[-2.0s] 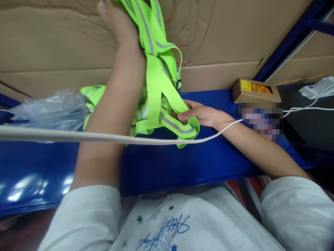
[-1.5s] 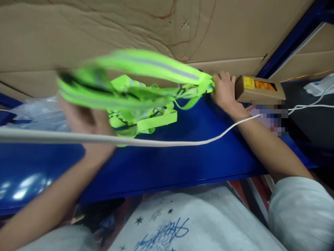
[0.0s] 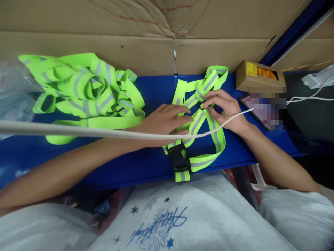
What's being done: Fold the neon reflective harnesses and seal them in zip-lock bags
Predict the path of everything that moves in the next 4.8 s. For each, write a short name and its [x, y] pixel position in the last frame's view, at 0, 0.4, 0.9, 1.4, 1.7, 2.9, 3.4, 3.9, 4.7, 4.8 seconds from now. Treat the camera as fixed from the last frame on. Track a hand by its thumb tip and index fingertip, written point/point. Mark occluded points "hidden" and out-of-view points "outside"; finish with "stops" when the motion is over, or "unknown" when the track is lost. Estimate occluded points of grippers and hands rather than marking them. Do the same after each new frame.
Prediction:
neon reflective harness with black buckle: [198, 120] [193, 117] [190, 117] [191, 115] [192, 113] [185, 127] [185, 117] [185, 116] [183, 100] [183, 99]
left hand: [184, 128]/[188, 121] [176, 145]/[182, 138] [167, 161]/[182, 150] [177, 160]/[182, 155] [178, 157]/[183, 152] [176, 139]/[170, 148] [183, 123]/[168, 125] [169, 121]/[171, 116] [172, 44]/[172, 45] [165, 31]/[159, 34]
right hand: [208, 107]/[204, 109] [219, 97]/[215, 96] [184, 176]/[182, 153] [193, 172]/[189, 157] [200, 169]/[195, 157] [197, 103]/[196, 98] [225, 70]/[213, 87] [224, 78]/[228, 63] [216, 89]/[215, 93] [217, 88]/[217, 94]

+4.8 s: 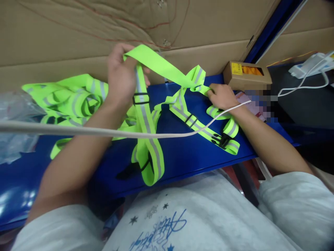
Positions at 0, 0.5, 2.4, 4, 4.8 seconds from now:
neon reflective harness with black buckle: [175, 105] [182, 116] [183, 99] [171, 67] [180, 93]
left hand: [146, 48]/[143, 50] [168, 101]/[172, 83] [176, 53]/[182, 67] unknown
right hand: [207, 90]/[208, 95] [198, 99]/[196, 93] [188, 108]/[186, 101] [282, 57]/[264, 66] [210, 82]/[215, 78]

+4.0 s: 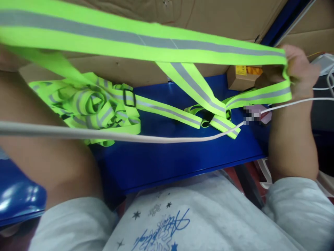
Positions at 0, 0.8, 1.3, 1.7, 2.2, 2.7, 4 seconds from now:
neon reflective harness with black buckle: [175, 66] [183, 93] [187, 100] [187, 105] [184, 106] [186, 112] [182, 121]
right hand: [292, 56]/[271, 65] [213, 81]/[219, 77] [218, 74]/[216, 68] [200, 103]/[196, 99] [200, 103]/[196, 99] [199, 101]/[196, 99] [199, 127]/[198, 117]

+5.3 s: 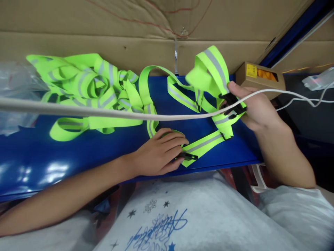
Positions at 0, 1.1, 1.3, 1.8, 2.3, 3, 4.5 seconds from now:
neon reflective harness with black buckle: [198, 105] [183, 112] [183, 112] [182, 114] [183, 116] [193, 120] [190, 117]
left hand: [183, 156]/[182, 154] [187, 153]/[176, 151] [185, 152]/[179, 150] [185, 145]/[182, 144] [186, 147]/[184, 140] [172, 173]/[186, 161] [193, 99]/[199, 91]
right hand: [224, 83]/[224, 102] [194, 131]/[211, 133] [194, 134]/[209, 135] [191, 128]/[202, 136] [196, 153]/[194, 147] [202, 102]/[199, 94] [213, 89]/[206, 87]

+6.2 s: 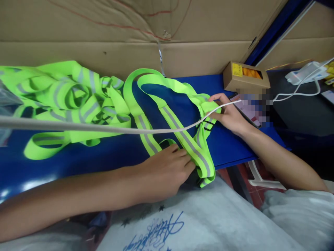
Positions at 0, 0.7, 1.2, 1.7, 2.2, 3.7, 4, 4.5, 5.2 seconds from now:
neon reflective harness with black buckle: [177, 122] [177, 120] [173, 127] [170, 120] [175, 121] [172, 123] [170, 122] [167, 120] [170, 109]
left hand: [184, 169]/[189, 168] [198, 172]/[200, 153] [167, 164]/[170, 163] [179, 153]/[193, 133] [201, 144]/[210, 130] [186, 96]/[189, 90] [183, 94]/[186, 90] [192, 125]/[202, 119] [194, 121]/[199, 118]
right hand: [204, 114]/[208, 103] [208, 106]/[209, 94] [225, 160]/[215, 140] [198, 175]/[186, 160] [202, 172]/[186, 170] [194, 160]/[183, 154] [189, 162]/[181, 157] [187, 177]/[180, 156] [186, 135]/[188, 138]

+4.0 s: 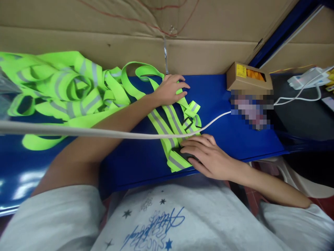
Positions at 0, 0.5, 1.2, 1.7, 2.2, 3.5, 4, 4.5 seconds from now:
neon reflective harness with black buckle: [171, 120] [170, 117] [172, 107] [172, 104] [172, 99] [172, 100] [176, 104] [177, 102]
left hand: [186, 92]/[189, 88] [194, 123]/[204, 118] [195, 119]/[201, 117] [192, 116]/[201, 113] [192, 112]/[201, 110] [193, 111]/[198, 110] [186, 112]/[191, 109] [188, 102]/[194, 99]
right hand: [189, 160]/[182, 154] [187, 175]/[181, 153] [188, 133]/[190, 137] [181, 141]/[175, 129] [181, 135]/[177, 129] [172, 131]/[169, 126] [174, 125]/[171, 117] [180, 131]/[172, 125]

